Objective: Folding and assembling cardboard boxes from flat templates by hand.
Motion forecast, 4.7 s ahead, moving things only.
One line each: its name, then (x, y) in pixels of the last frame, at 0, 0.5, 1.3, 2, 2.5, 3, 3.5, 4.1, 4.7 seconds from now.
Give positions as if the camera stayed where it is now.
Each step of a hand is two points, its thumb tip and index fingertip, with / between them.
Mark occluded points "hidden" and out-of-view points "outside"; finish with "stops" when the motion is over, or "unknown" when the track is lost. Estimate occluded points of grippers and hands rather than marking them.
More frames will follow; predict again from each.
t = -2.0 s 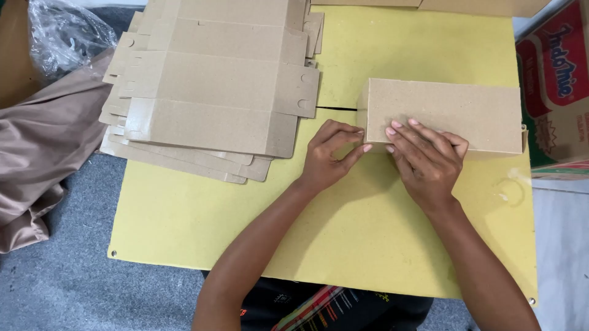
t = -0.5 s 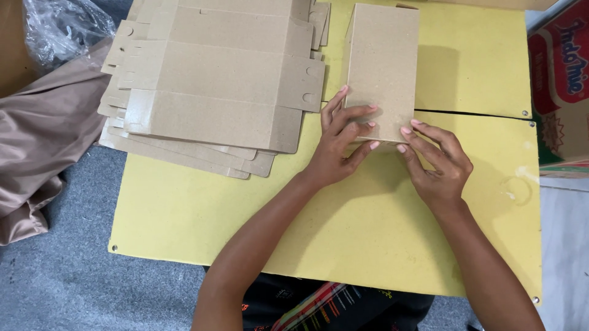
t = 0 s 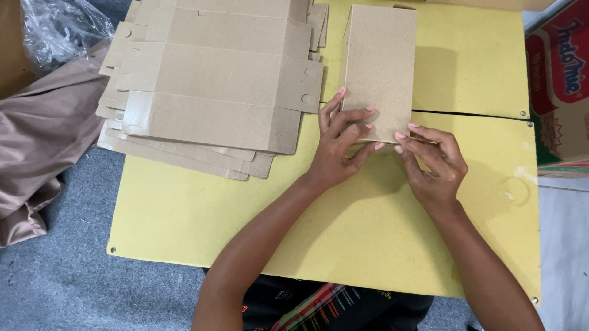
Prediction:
assembled brown cardboard box: (379, 75) (385, 76) (411, 93) (402, 91) (405, 92) (401, 90) (398, 91) (398, 99) (418, 103)
left hand: (384, 144)/(372, 133) (373, 141)/(352, 96) (359, 149)/(324, 75) (329, 115)/(319, 87) (323, 107)/(326, 94) (331, 117)/(330, 91) (333, 117)/(337, 95) (347, 121)/(302, 79) (346, 121)/(319, 81)
right hand: (400, 143)/(400, 135) (392, 157)/(398, 131) (398, 146)/(413, 121) (448, 128)/(488, 107) (453, 122)/(495, 104) (435, 129)/(462, 104) (440, 127)/(461, 106) (436, 141)/(461, 123) (471, 137)/(509, 107)

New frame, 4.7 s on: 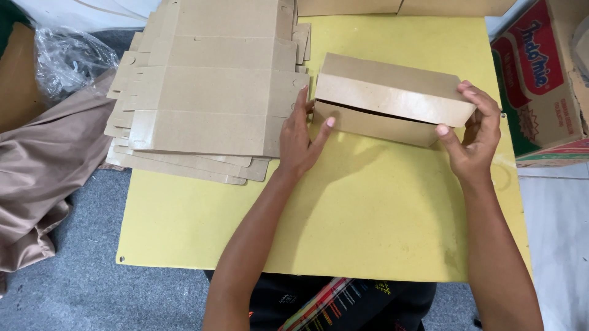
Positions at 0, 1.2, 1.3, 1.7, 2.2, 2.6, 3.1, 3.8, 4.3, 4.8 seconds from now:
assembled brown cardboard box: (392, 98) (385, 94) (393, 98) (397, 104) (396, 103) (400, 103) (405, 106) (382, 111) stops
left hand: (331, 120)/(304, 88) (325, 122)/(314, 98) (337, 134)/(327, 106) (350, 166)/(318, 84) (382, 184)/(387, 158) (394, 172)/(400, 164) (384, 168)/(387, 160) (344, 130)/(351, 115) (352, 129)/(349, 123) (353, 125)/(342, 120)
right hand: (441, 124)/(468, 94) (446, 108)/(444, 102) (452, 106)/(454, 99) (457, 111)/(471, 94) (433, 118)/(447, 88) (409, 127)/(434, 73) (433, 84)/(439, 56) (434, 118)/(438, 118) (416, 130)/(431, 130) (414, 125)/(418, 128)

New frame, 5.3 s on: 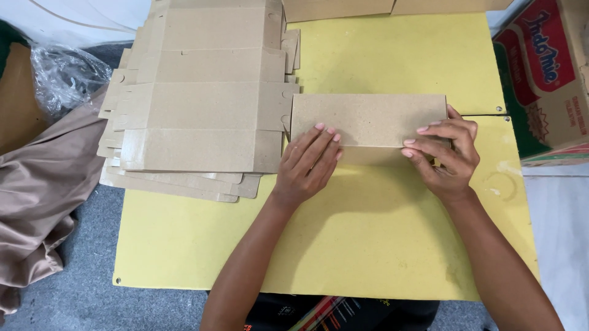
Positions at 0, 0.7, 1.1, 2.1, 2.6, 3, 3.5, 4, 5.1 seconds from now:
assembled brown cardboard box: (369, 126) (366, 127) (370, 127) (365, 137) (375, 147) (386, 147) (390, 136) (378, 113) (351, 113)
left hand: (340, 149)/(340, 138) (365, 162)/(374, 145) (394, 162)/(409, 145) (416, 208)/(405, 162) (411, 230)/(413, 190) (394, 196)/(364, 140) (334, 140)/(296, 102) (328, 132)/(298, 118) (287, 148)/(293, 122)
right hand: (405, 146)/(410, 144) (402, 152)/(416, 135) (437, 147)/(428, 127) (433, 190)/(430, 174) (460, 213)/(454, 201) (443, 169)/(418, 109) (433, 127)/(422, 109) (463, 115)/(453, 102) (408, 135)/(412, 114)

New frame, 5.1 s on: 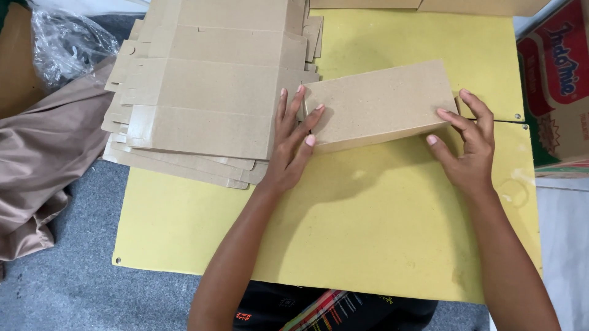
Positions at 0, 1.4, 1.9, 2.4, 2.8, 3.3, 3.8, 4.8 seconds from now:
assembled brown cardboard box: (380, 105) (386, 102) (385, 91) (376, 87) (375, 86) (379, 87) (376, 84) (403, 95)
left hand: (312, 135)/(321, 109) (348, 165)/(324, 121) (361, 164)/(366, 143) (354, 162)/(370, 142) (347, 154)/(342, 114) (354, 151)/(354, 123) (391, 152)/(393, 143) (367, 154)/(374, 145)
right hand: (433, 133)/(441, 111) (406, 168)/(425, 135) (396, 162)/(400, 154) (401, 151)/(406, 132) (400, 152)/(398, 135) (402, 149)/(400, 137) (399, 153)/(399, 133) (391, 159)/(389, 157)

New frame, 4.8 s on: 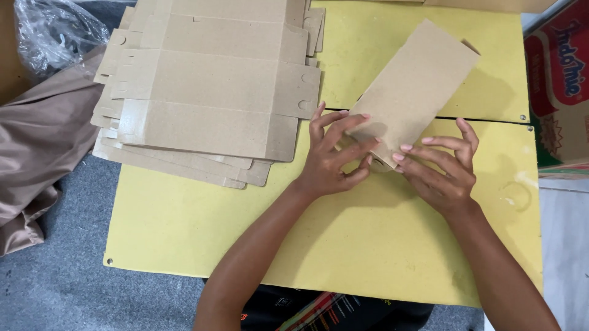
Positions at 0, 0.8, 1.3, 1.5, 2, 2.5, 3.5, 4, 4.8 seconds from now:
assembled brown cardboard box: (410, 95) (433, 108) (397, 103) (399, 103) (397, 102) (412, 103) (397, 95) (393, 92) (400, 80)
left hand: (370, 155)/(378, 147) (345, 132)/(341, 105) (345, 124)/(348, 106) (353, 127)/(358, 113) (340, 128)/(320, 103) (345, 134)/(333, 97) (391, 169)/(402, 148) (379, 160)/(382, 148) (387, 185)/(407, 161)
right hand: (395, 161)/(393, 160) (484, 125)/(483, 105) (433, 133)/(439, 121) (436, 135)/(440, 119) (459, 141)/(480, 123) (486, 154)/(473, 138) (409, 165)/(410, 156) (405, 161)/(425, 134) (413, 161)/(460, 100)

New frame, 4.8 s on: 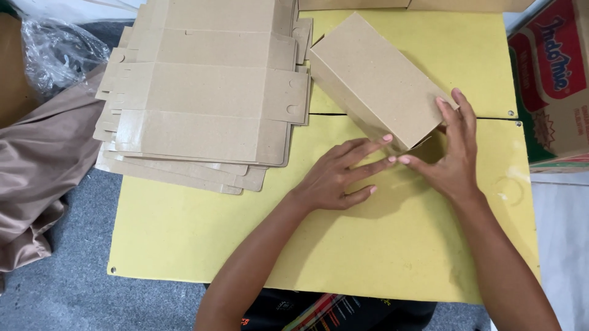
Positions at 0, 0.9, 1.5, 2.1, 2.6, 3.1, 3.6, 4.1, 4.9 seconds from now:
assembled brown cardboard box: (382, 83) (391, 108) (387, 109) (390, 128) (390, 149) (397, 128) (398, 132) (397, 111) (381, 93)
left hand: (377, 184)/(393, 160) (313, 124)/(311, 106) (315, 130)/(308, 92) (339, 143)/(319, 105) (312, 142)/(311, 94) (346, 159)/(312, 96) (350, 161)/(335, 115) (361, 189)/(339, 123) (369, 164)/(371, 141)
right hand: (400, 160)/(440, 99) (437, 134)/(456, 110) (441, 136)/(453, 111) (453, 141)/(464, 109) (431, 168)/(458, 110) (431, 164)/(480, 87) (433, 161)/(457, 116) (424, 131)/(465, 105) (394, 166)/(405, 129)

